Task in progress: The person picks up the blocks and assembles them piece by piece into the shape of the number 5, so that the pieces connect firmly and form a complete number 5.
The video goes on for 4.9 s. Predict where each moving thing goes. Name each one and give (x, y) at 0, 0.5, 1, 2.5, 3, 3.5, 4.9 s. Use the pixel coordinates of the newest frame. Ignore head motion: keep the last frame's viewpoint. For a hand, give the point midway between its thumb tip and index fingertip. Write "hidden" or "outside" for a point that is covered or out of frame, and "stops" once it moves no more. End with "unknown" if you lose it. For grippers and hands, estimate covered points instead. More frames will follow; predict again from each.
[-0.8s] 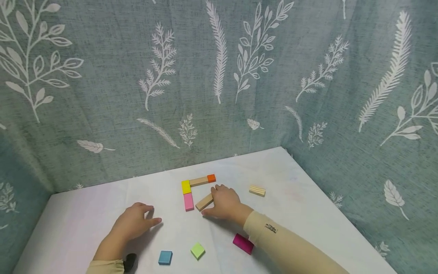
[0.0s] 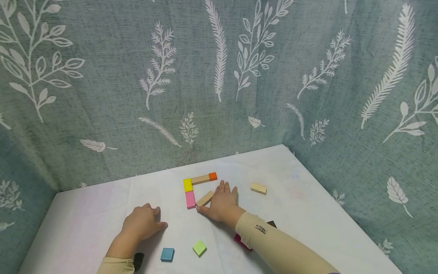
left hand: (157, 218) (157, 217) (157, 218) (158, 217) (159, 217) (166, 209) (167, 217)
right hand: (203, 197) (201, 201) (202, 200) (210, 195) (232, 196) (223, 196) (220, 196)

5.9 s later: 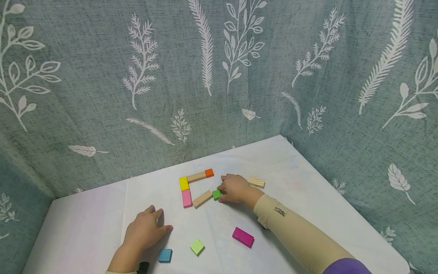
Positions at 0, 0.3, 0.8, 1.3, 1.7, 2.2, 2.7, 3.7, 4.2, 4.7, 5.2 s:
magenta rectangular block: (243, 237) (243, 237) (243, 237) (243, 237) (243, 237) (242, 236) (239, 236) (227, 216) (224, 212) (223, 209) (220, 208)
right hand: (213, 194) (214, 194) (212, 194) (219, 199) (235, 235) (236, 235) (233, 234) (221, 215) stops

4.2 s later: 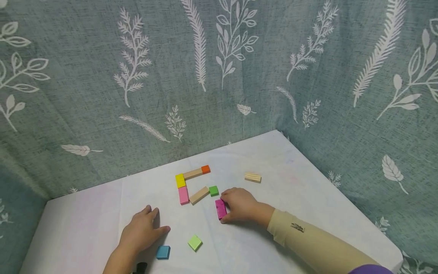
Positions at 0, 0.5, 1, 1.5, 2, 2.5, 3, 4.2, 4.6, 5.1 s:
magenta rectangular block: (221, 209) (219, 205) (217, 204) (217, 203) (217, 202) stops
pale striped wooden block: (253, 177) (253, 177) (253, 177) (253, 177) (253, 177) (253, 177) (253, 177) (259, 175) (258, 175) (260, 183)
right hand: (216, 210) (221, 213) (218, 212) (219, 211) (219, 210) (247, 195) (271, 214) (284, 208) stops

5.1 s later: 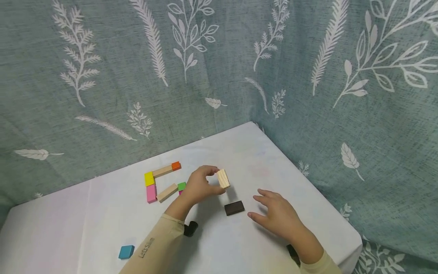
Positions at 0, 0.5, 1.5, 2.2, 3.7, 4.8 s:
pale striped wooden block: (223, 179) (190, 221) (187, 221) (187, 220) (188, 213) (184, 216)
left hand: (217, 182) (185, 221) (180, 218) (180, 217) (178, 221) (156, 235)
right hand: (246, 205) (238, 206) (237, 209) unknown

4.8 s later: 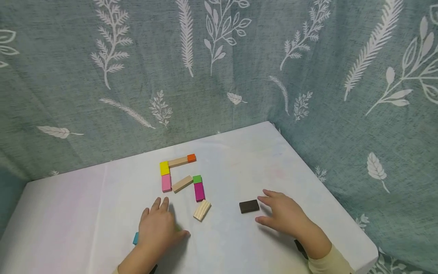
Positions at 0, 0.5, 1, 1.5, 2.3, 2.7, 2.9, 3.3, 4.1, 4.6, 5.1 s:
dark brown rectangular block: (249, 206) (248, 206) (248, 204) (245, 206) (194, 239) (199, 236) (203, 233) (200, 233) (191, 225) stops
light lime square block: hidden (153, 235) (147, 236) (145, 236) stops
left hand: (173, 225) (148, 238) (148, 233) (157, 242) (173, 250) (188, 240) (194, 234) (189, 235) (181, 228) stops
right hand: (251, 208) (246, 204) (247, 207) (242, 209) (195, 243) (221, 228) (227, 220) (232, 218) (222, 220) (205, 224) (201, 224)

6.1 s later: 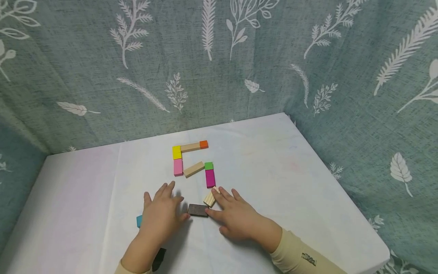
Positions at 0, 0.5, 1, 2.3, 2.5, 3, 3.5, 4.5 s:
light lime square block: (156, 218) (156, 218) (177, 208) (180, 208) (180, 208) (180, 209) (179, 209) (179, 212)
left hand: (180, 207) (152, 220) (171, 212) (176, 212) (177, 211) (172, 208) (173, 211) (161, 203)

